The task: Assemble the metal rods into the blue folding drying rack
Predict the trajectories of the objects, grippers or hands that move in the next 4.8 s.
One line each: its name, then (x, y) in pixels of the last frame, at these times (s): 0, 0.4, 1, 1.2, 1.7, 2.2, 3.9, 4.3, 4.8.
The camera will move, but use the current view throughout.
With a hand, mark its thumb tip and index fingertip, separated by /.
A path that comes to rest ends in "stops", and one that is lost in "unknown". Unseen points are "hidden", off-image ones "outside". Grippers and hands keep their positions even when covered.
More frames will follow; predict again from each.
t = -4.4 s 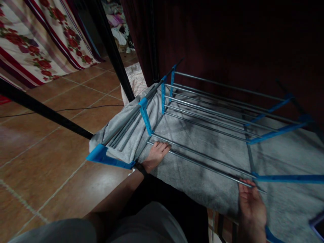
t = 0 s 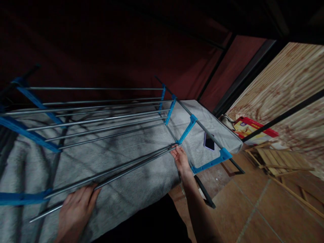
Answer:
silver metal rod: (124, 173) (125, 172) (125, 171) (123, 173) (129, 173) (139, 168) (135, 166) (118, 169) (125, 166)
right hand: (177, 147)/(177, 148) (176, 144)/(178, 147) (175, 145)/(176, 143) (175, 146)/(176, 144) (177, 151)/(178, 149) (178, 153)/(179, 151) (177, 154)/(179, 152) (175, 147)/(176, 148) (176, 142)/(176, 144)

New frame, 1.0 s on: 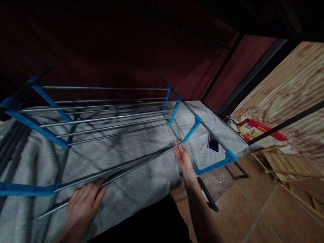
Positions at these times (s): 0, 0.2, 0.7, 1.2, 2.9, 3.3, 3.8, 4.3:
silver metal rod: (129, 169) (127, 170) (132, 171) (142, 167) (138, 165) (122, 167) (130, 165) (131, 163)
right hand: (179, 145)/(180, 144) (179, 146)/(180, 145) (180, 151)/(181, 150) (181, 153)/(182, 151) (181, 155)/(182, 153) (179, 147)/(180, 148) (179, 143)/(180, 144) (179, 141)/(179, 142)

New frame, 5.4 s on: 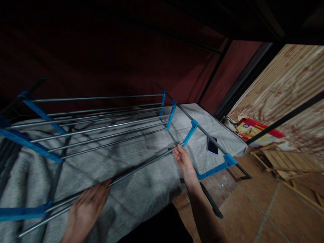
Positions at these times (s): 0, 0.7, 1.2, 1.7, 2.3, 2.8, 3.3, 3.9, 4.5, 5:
blue folding drying rack: (128, 139) (127, 139) hidden hidden (123, 144) (123, 144) (121, 145) (117, 146) (119, 145) (121, 145)
left hand: (104, 193)/(111, 183) (103, 194)/(112, 183) (106, 188)/(111, 180) (108, 187)/(111, 180) (106, 186)/(113, 179) (96, 194)/(103, 180) outside outside/(27, 213) unknown
right hand: (178, 146)/(180, 148) (185, 148)/(188, 142) unknown

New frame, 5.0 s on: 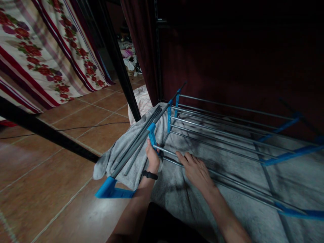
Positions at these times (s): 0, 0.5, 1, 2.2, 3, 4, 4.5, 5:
right hand: (188, 163)/(176, 154) (189, 162)/(177, 152) (187, 164)/(176, 154) (186, 165)/(176, 156) (186, 164)/(175, 156) (163, 154)/(162, 155) (162, 153)/(162, 155) (165, 156)/(166, 151)

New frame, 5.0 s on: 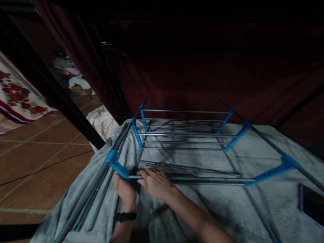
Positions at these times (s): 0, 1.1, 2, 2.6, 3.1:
silver metal rod: (187, 180) (208, 176) stops
silver metal rod: (189, 169) (186, 160) (187, 130) stops
right hand: (140, 181)/(141, 175) (243, 180)/(234, 176) (241, 131)/(244, 123) (241, 128)/(242, 121) (241, 128)/(241, 123)

